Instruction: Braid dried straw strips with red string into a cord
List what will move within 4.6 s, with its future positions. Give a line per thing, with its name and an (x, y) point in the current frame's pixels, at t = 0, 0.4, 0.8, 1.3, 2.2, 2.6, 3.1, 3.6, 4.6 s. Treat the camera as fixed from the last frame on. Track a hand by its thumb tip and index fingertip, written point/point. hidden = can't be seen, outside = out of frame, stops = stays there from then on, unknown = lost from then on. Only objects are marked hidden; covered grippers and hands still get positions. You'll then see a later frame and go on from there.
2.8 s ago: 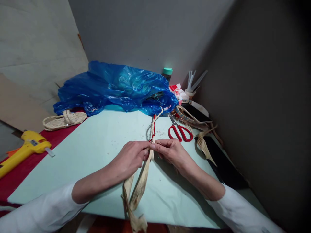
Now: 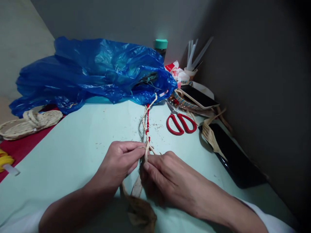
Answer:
braided straw cord with red string: (148, 140) (147, 138) (147, 139) (147, 139) (148, 136) (147, 136) (141, 135) (144, 135) (149, 137)
left hand: (147, 148)/(148, 159) (147, 143)/(145, 159) (146, 143)/(147, 157) (145, 144)/(146, 151) (145, 148)/(141, 152) unknown
right hand: (148, 166)/(152, 185) (145, 166)/(148, 198) (156, 152)/(157, 159) (146, 152)/(150, 165) (148, 163)/(147, 165) (141, 175)/(140, 167) (142, 147)/(142, 157) (144, 143)/(154, 159) (149, 145)/(145, 152)

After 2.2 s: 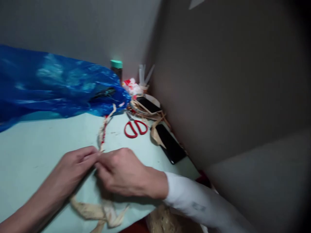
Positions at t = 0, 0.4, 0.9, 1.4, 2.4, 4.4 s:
braided straw cord with red string: (102, 144) (102, 144) (91, 144) (96, 144) (101, 143) (95, 150)
right hand: (99, 166)/(100, 169) (95, 180)/(96, 175) (91, 153)/(93, 163) (97, 150)/(107, 162) (98, 150)/(97, 158) (90, 184)/(97, 169)

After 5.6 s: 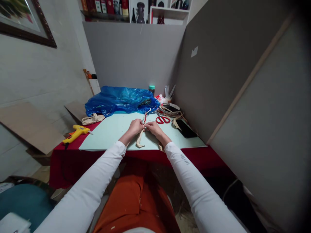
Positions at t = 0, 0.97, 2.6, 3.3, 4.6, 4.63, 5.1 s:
left hand: (145, 129)/(145, 128) (147, 123)/(148, 125) (146, 123)/(148, 126) (145, 128)/(144, 131) stops

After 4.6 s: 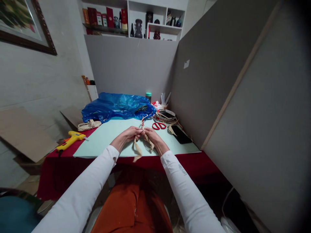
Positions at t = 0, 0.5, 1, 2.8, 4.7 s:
left hand: (144, 133)/(144, 134) (143, 134)/(140, 135) (147, 133)/(146, 133) (139, 131)/(140, 133) (142, 136)/(140, 138)
right hand: (141, 131)/(142, 132) (143, 133)/(142, 134) (145, 134)/(145, 135) (141, 133)/(142, 136) (179, 119)/(177, 120)

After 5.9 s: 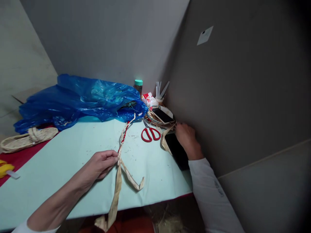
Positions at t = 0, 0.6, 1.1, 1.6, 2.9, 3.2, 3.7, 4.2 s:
braided straw cord with red string: (120, 150) (119, 151) (117, 148) (120, 151) (116, 153) (114, 153) stops
wide dried straw strip: (165, 141) (164, 143) (141, 155) (132, 171) (130, 173) (123, 173) (115, 185) (122, 183)
left hand: (122, 155)/(119, 161) (120, 157)/(120, 160) (119, 154)/(118, 157) (120, 159)/(119, 152) (121, 157)/(119, 161) (118, 157)/(116, 160) (114, 156)/(110, 161) (117, 157)/(113, 164)
right hand: (180, 128)/(177, 129) (169, 131)/(165, 130) (136, 145)/(136, 127) (121, 161)/(124, 157) (126, 172)/(131, 173) (129, 188)/(131, 199) (123, 212)/(136, 230) (115, 162)/(120, 164)

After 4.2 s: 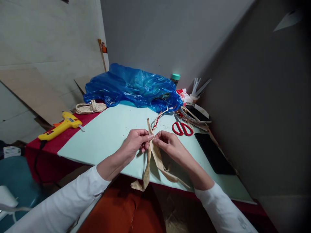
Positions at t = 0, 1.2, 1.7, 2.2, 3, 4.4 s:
braided straw cord with red string: (153, 131) (153, 135) (151, 137) (152, 136) (159, 135) (160, 133)
wide dried straw strip: (158, 159) (161, 161) (168, 153) (165, 156) (156, 164) hidden
thin dried straw strip: hidden hidden (170, 128) (187, 132) (206, 136) (206, 136)
left hand: (155, 136)/(151, 141) (155, 141)/(155, 142) (154, 142)/(154, 143) (153, 140)/(153, 141) (159, 146)/(160, 149) (162, 140)/(158, 139)
right hand: (153, 139)/(156, 144) (156, 140)/(157, 144) (185, 131)/(184, 136) unknown

